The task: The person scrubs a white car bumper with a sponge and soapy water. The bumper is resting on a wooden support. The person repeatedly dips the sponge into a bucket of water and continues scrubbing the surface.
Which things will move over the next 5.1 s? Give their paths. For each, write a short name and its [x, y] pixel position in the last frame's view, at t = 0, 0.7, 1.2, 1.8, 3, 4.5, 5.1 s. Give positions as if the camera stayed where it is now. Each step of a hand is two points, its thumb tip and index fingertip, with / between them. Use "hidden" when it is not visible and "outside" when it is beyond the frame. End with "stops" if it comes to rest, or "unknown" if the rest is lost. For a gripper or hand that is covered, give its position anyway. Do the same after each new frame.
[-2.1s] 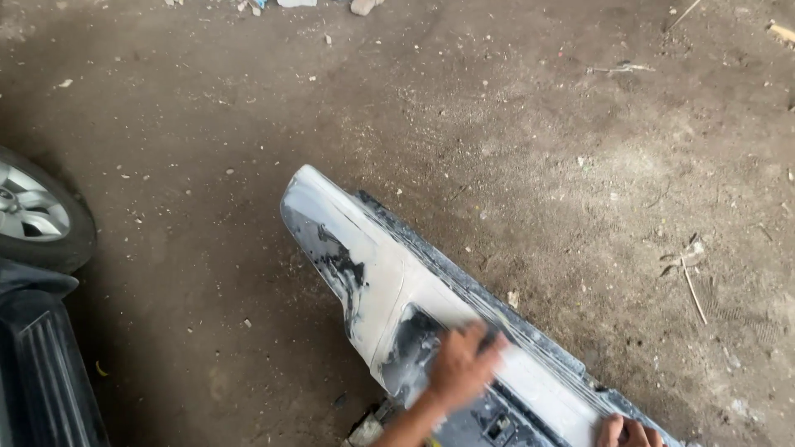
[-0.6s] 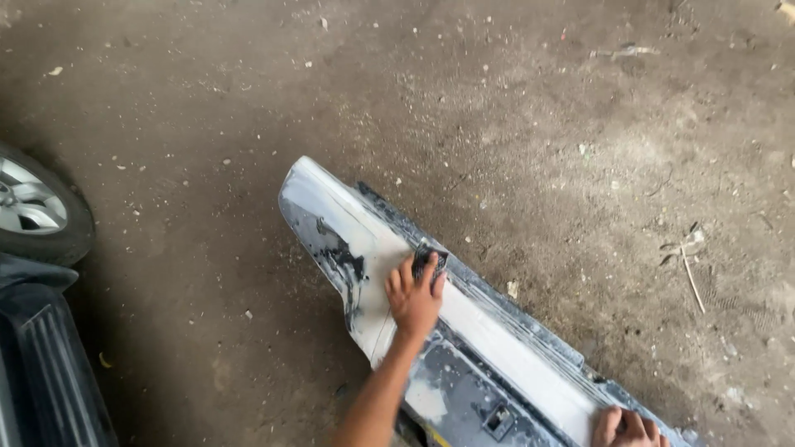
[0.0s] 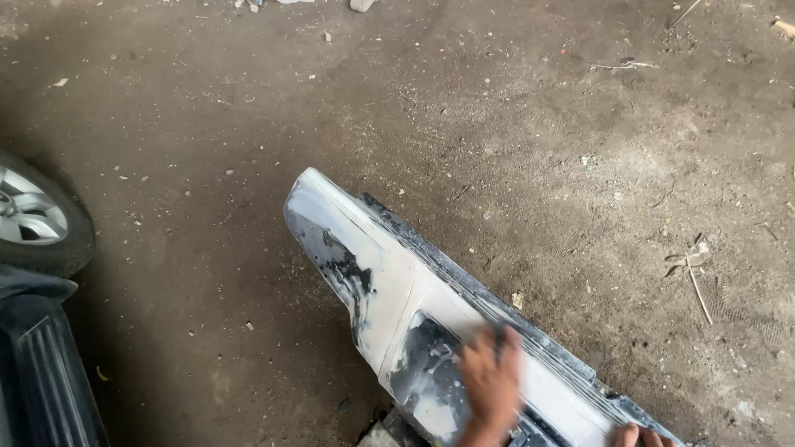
black sanding sponge wrapped in sandpaper: [499, 338] [622, 399] [454, 272] [570, 360] [578, 377] [449, 254] [615, 379]
left hand: [513, 333]/[511, 329] [522, 339]/[519, 308] [397, 219]/[398, 210] [410, 216]/[407, 211] [415, 229]/[412, 224] [430, 225]/[429, 216] [428, 229]/[428, 222]
right hand: [636, 406]/[637, 411] [598, 392]/[638, 386] [437, 274]/[457, 259] [567, 371]/[580, 342] [593, 360]/[619, 367] [464, 274]/[486, 244] [592, 355]/[619, 357]

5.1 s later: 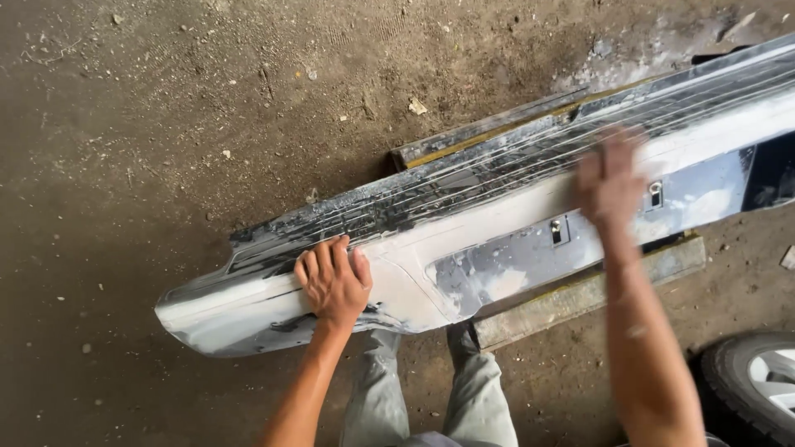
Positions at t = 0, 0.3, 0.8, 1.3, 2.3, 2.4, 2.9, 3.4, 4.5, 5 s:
black sanding sponge wrapped in sandpaper: [601, 164] [437, 220] [476, 206] [557, 180] [560, 177] [598, 163] [569, 154] [531, 179] [606, 141] [544, 180]
left hand: [357, 249]/[343, 238] [355, 249]/[343, 238] [352, 252]/[340, 243] [345, 253]/[334, 243] [337, 252]/[326, 242] [336, 251]/[325, 241] [336, 246]/[326, 236] [340, 249]/[328, 239] [332, 251]/[322, 243] [308, 251]/[300, 246]
right hand: [571, 165]/[584, 140] [478, 222]/[454, 176] [481, 199]/[476, 174] [536, 191]/[540, 168] [546, 177]/[545, 158] [574, 162]/[584, 142] [534, 148]/[559, 132] [497, 178]/[521, 149] [578, 146]/[609, 115] [527, 180]/[539, 152]

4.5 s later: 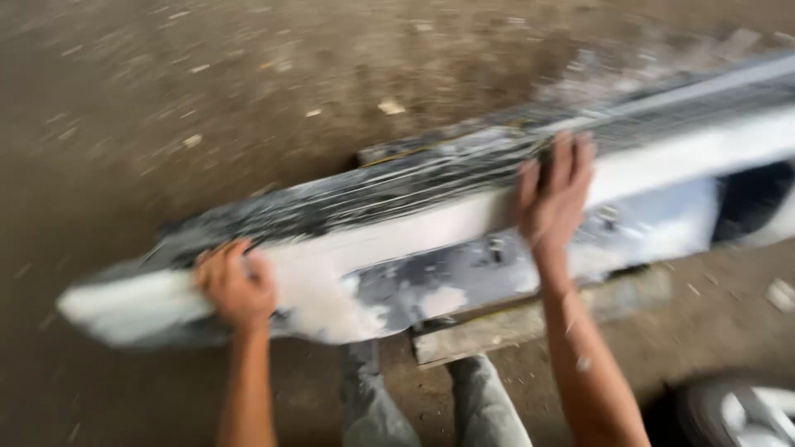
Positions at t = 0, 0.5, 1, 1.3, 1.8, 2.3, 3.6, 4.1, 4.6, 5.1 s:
black sanding sponge wrapped in sandpaper: [547, 164] [481, 198] [296, 267] [280, 286] [280, 279] [311, 264] [488, 301] [601, 315] [543, 263] [528, 270]
left hand: [255, 248]/[248, 239] [233, 246]/[228, 239] [149, 257]/[153, 253] [149, 257]/[150, 254] [148, 259]/[149, 256] [130, 263]/[138, 259] [461, 310]/[459, 291] [587, 311]/[586, 303] [535, 258]/[526, 256] [520, 249]/[513, 242]
right hand: [520, 167]/[551, 137] [463, 196]/[480, 168] [272, 276]/[269, 238] [271, 289]/[261, 253] [261, 288]/[257, 249] [299, 283]/[302, 236] [531, 294]/[499, 283] [623, 309]/[593, 295] [546, 271]/[545, 263] [534, 269]/[541, 267]

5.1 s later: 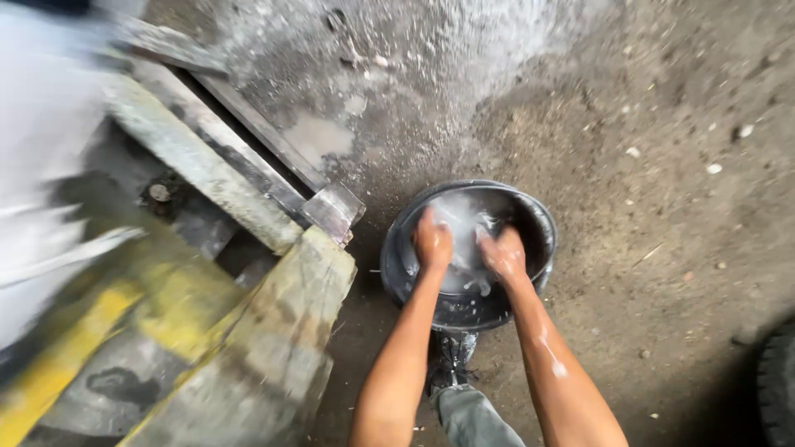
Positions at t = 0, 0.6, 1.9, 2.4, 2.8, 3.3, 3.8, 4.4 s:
black sanding sponge wrapped in sandpaper: [467, 242] [471, 254] outside outside outside outside [1, 416] outside
left hand: [440, 222]/[431, 213] [453, 247]/[461, 234] outside outside outside outside outside outside
right hand: [478, 236]/[496, 222] [453, 288]/[478, 223] outside outside outside outside [16, 437]/outside outside

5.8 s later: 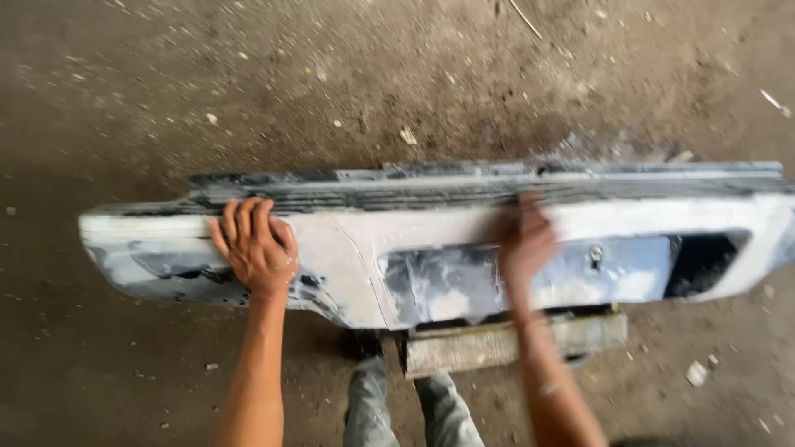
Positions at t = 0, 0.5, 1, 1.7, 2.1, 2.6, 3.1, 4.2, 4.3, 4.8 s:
black sanding sponge wrapped in sandpaper: [519, 221] [494, 222] [450, 219] [356, 214] [369, 215] [385, 221] [415, 218] [298, 222] [313, 218] [318, 219]
left hand: [275, 222]/[270, 207] [268, 214]/[264, 206] [280, 217]/[255, 203] [275, 225]/[252, 209] [272, 228]/[248, 212] [266, 228]/[243, 211] [258, 233]/[241, 214] [259, 233]/[239, 214] [258, 231]/[241, 212] [265, 232]/[249, 212]
right hand: [503, 221]/[511, 200] [485, 234]/[487, 218] [443, 225]/[451, 207] [364, 218]/[363, 194] [364, 217]/[369, 197] [369, 219]/[373, 197] [400, 223]/[404, 203] [333, 229]/[325, 200] [325, 225]/[317, 204] [328, 235]/[326, 204]

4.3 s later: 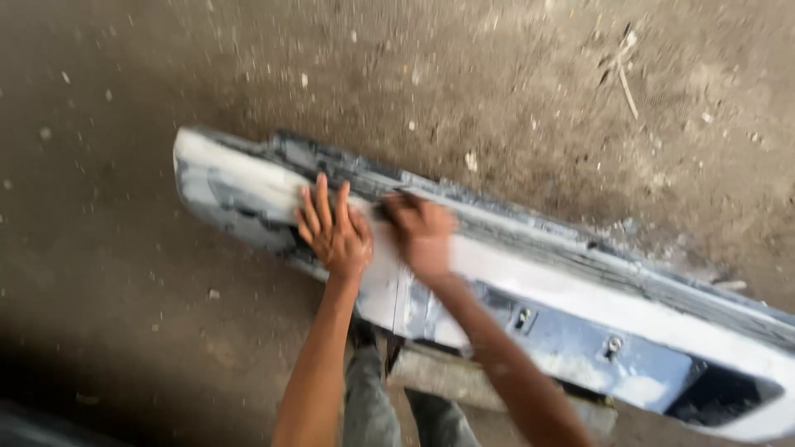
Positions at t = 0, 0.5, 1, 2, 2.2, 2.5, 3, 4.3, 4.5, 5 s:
black sanding sponge wrapped in sandpaper: [400, 212] [405, 215] [434, 224] [468, 243] [607, 291] [463, 236] [464, 233] [536, 269] [421, 230] [459, 247]
left hand: [352, 204]/[344, 180] [358, 208]/[351, 184] [362, 207]/[352, 182] [370, 203]/[348, 179] [368, 201]/[347, 177] [369, 201]/[350, 178] [364, 201]/[350, 180] stops
right hand: [408, 223]/[409, 202] [406, 234]/[419, 207] [447, 232]/[455, 207] [482, 246]/[480, 228] [578, 272]/[580, 271] [470, 234]/[474, 218] [465, 236]/[470, 215] [525, 267]/[542, 254] [425, 234]/[436, 211] [464, 252]/[469, 231]

